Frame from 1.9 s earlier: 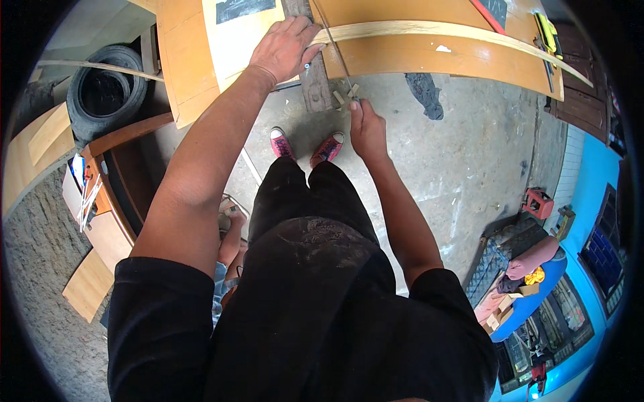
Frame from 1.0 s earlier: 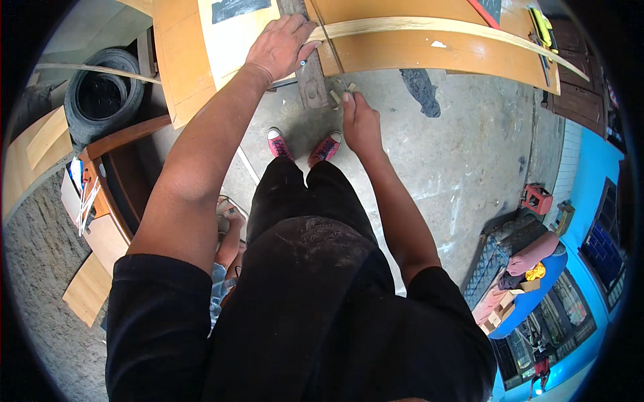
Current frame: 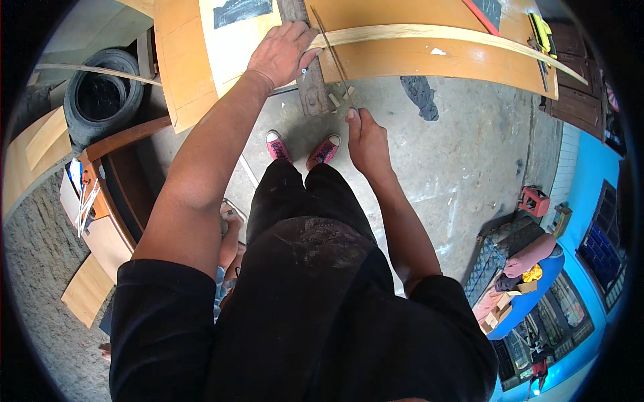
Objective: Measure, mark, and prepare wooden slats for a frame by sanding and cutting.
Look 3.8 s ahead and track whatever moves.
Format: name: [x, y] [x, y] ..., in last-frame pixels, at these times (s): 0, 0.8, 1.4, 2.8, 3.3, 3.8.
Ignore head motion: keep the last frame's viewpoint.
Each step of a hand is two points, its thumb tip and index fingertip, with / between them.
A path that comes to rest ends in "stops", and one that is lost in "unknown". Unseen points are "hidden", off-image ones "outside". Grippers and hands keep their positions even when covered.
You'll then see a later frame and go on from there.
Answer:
thin-bladed hand saw: [335, 59] [334, 61] [340, 78] [331, 46] [332, 49] [334, 62]
right hand: [351, 112]/[352, 118] [350, 120]/[354, 125] [353, 127]/[356, 133] [345, 103]/[351, 111] [345, 106]/[350, 114] [346, 116]/[350, 125]

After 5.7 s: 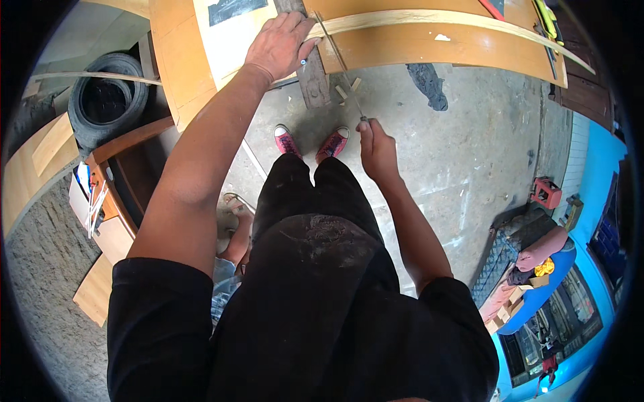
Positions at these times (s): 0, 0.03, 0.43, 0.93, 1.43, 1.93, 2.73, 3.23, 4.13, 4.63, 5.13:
thin-bladed hand saw: [342, 67] [341, 66] [334, 52] [337, 63] [336, 57] [333, 50] [335, 53] [334, 53] [343, 70] [341, 64] [330, 56]
right hand: [357, 118]/[359, 125] [358, 119]/[360, 126] [356, 106]/[358, 115] [357, 117]/[356, 123] [354, 112]/[355, 117] [352, 104]/[353, 108] [354, 104]/[355, 111] [353, 105]/[357, 111] [366, 126]/[363, 133] [360, 118]/[360, 126] [343, 98]/[348, 102]

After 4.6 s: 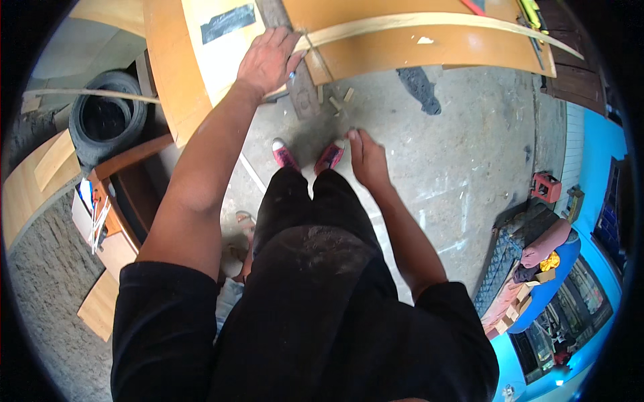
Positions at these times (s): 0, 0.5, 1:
thin-bladed hand saw: [328, 79] [318, 73] [316, 70]
left hand: [299, 54]/[296, 36] [298, 66]/[293, 48] [301, 70]/[296, 51]
right hand: [349, 131]/[351, 138] [333, 113]/[338, 116] [337, 119]/[343, 121]

